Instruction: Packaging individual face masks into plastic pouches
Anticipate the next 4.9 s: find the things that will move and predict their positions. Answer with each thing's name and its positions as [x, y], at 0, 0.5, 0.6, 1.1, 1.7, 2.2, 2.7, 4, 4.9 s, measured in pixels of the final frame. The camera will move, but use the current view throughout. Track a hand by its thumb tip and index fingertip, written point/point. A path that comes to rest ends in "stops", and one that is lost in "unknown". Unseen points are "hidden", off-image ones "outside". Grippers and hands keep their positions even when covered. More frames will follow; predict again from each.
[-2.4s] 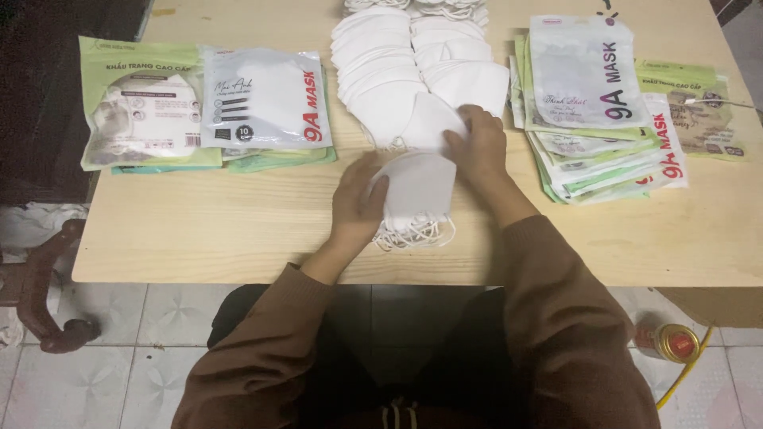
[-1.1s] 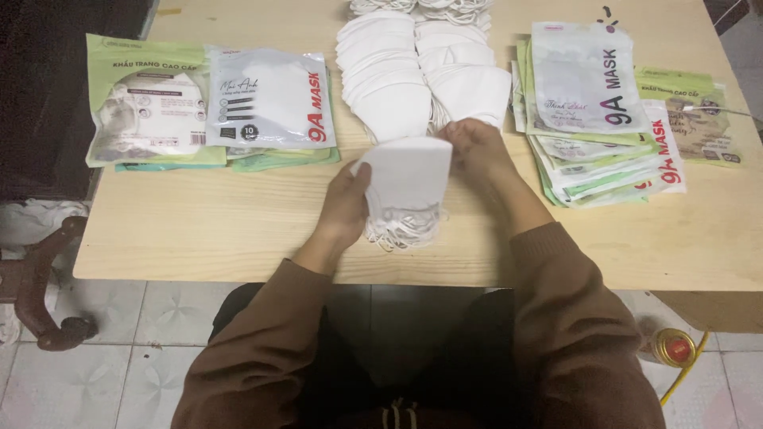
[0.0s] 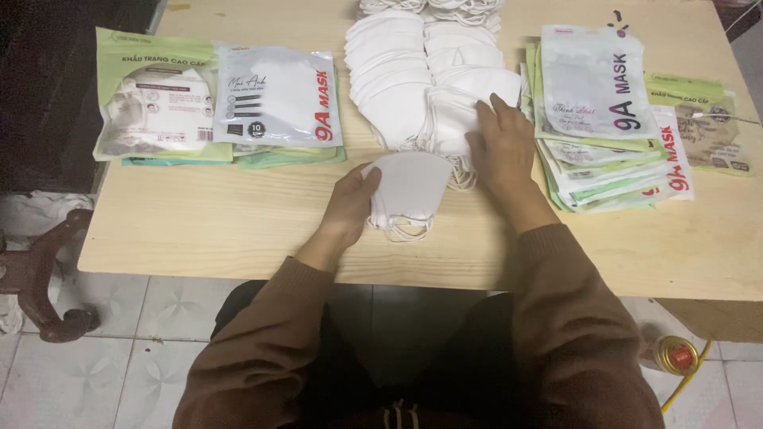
white folded face mask: [459, 122] [461, 125] [461, 125] [461, 127] [466, 126] [448, 171] [423, 193] hidden hidden
white folded face mask: hidden hidden hidden hidden hidden hidden [464, 122] [457, 128] [424, 186]
left hand: [377, 168]/[384, 162] [380, 170]/[387, 164] [381, 170]/[387, 164] [385, 170]/[389, 164] [385, 172]/[389, 165] [383, 168]/[388, 164] [381, 169]/[388, 164] [390, 181]/[389, 164] [383, 176]/[384, 165]
right hand: [473, 134]/[480, 102] [482, 124]/[483, 108] [488, 123]/[481, 108] [475, 137]/[484, 107] [488, 117]/[492, 110] [462, 157]/[470, 137] [425, 179]/[428, 165] [467, 144]/[478, 115] [432, 168]/[433, 163]

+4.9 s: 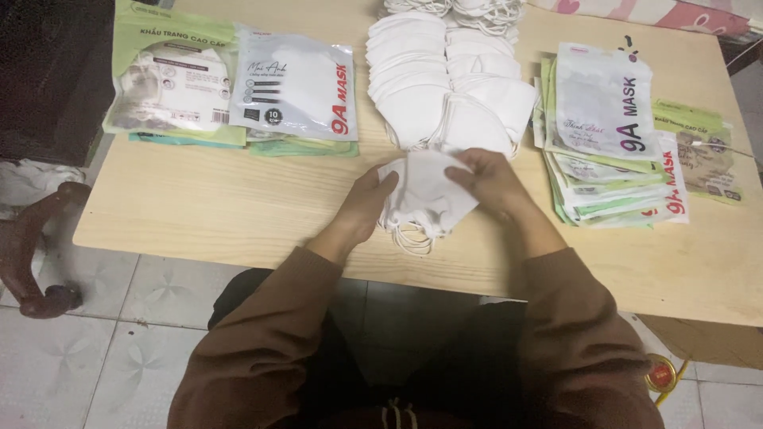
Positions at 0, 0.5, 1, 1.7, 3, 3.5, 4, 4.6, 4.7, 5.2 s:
white folded face mask: [477, 126] [470, 132] [469, 134] [439, 178] hidden hidden hidden hidden hidden hidden
white folded face mask: hidden hidden hidden [464, 122] [431, 186] hidden hidden hidden hidden hidden
white folded face mask: hidden hidden hidden hidden [463, 128] [467, 132] [481, 130] [425, 191] hidden hidden
left hand: [395, 173]/[395, 163] [402, 179]/[401, 166] [402, 180]/[398, 167] [393, 174]/[390, 165] [388, 158]/[390, 159] [405, 183]/[402, 162] stops
right hand: [445, 170]/[446, 165] [490, 140]/[496, 129] [495, 146]/[503, 136] [459, 167]/[468, 147] [457, 172]/[464, 174] [475, 159]/[500, 133] [509, 131]/[514, 126] [450, 175]/[453, 168] [474, 156]/[477, 148] [499, 135]/[502, 129]

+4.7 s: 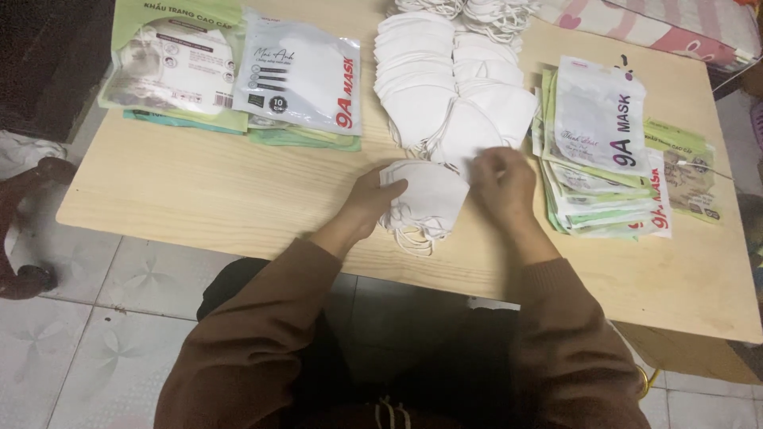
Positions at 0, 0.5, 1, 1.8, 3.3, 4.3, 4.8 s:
stack of white face masks: [424, 198] [424, 198] [427, 198] [433, 210] [440, 205] [435, 190] [415, 189]
white folded face mask: [470, 133] [475, 137] [434, 192] hidden hidden hidden hidden
left hand: [412, 180]/[401, 167] [412, 181]/[402, 166] [418, 171]/[409, 165] [419, 169]/[420, 159] [407, 148]/[419, 152] [412, 180]/[419, 152] [419, 169]/[389, 137]
right hand: [479, 161]/[483, 153] [504, 142]/[509, 137] [448, 185]/[449, 178] [450, 226]/[460, 194] [449, 212]/[459, 187] [447, 198]/[454, 178] [413, 187]/[423, 166]

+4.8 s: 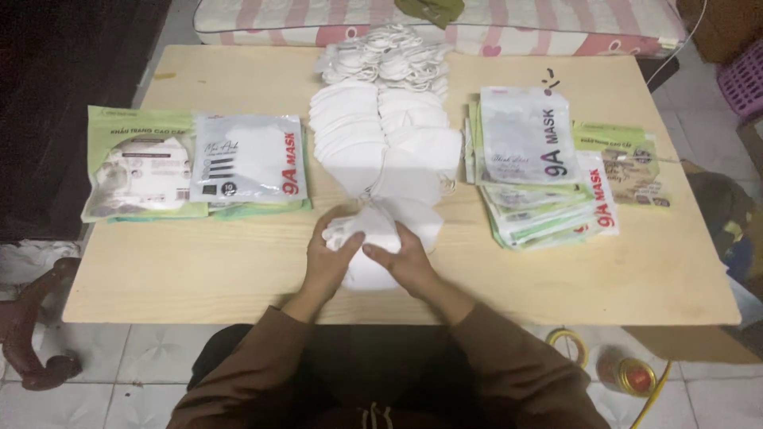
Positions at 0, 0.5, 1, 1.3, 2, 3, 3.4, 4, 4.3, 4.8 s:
stack of white face masks: [367, 244] [352, 230] [349, 228] [359, 224] [370, 220] [360, 223] stops
left hand: [366, 227]/[338, 201] [356, 217]/[344, 202] [335, 197]/[335, 205] [340, 188]/[349, 196] [342, 180]/[360, 193] [343, 177]/[370, 186] [345, 174]/[370, 184] [341, 176]/[362, 186] stops
right hand: [362, 246]/[373, 221] [354, 229]/[362, 219] [350, 228]/[358, 221] [351, 221]/[362, 209] [396, 208]/[392, 198] [392, 219]/[386, 211] [382, 214]/[387, 180] [389, 208]/[383, 194] [392, 205]/[382, 196] [386, 213]/[379, 198]

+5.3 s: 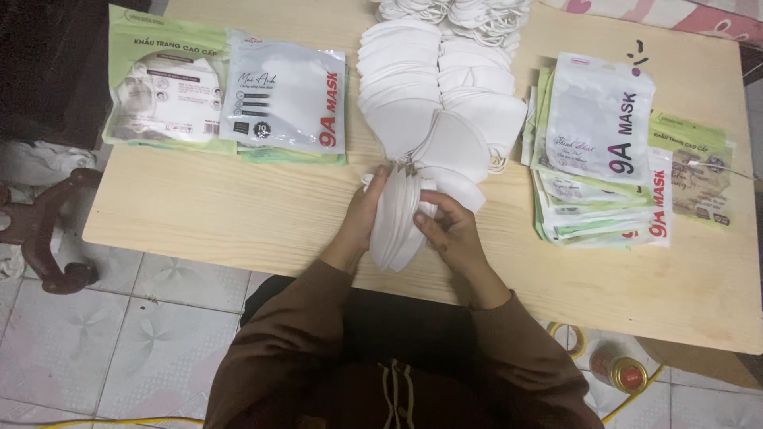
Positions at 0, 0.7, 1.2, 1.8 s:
right hand: [418, 216]/[418, 194] [426, 208]/[429, 175] [427, 209]/[437, 170] [419, 210]/[428, 173]

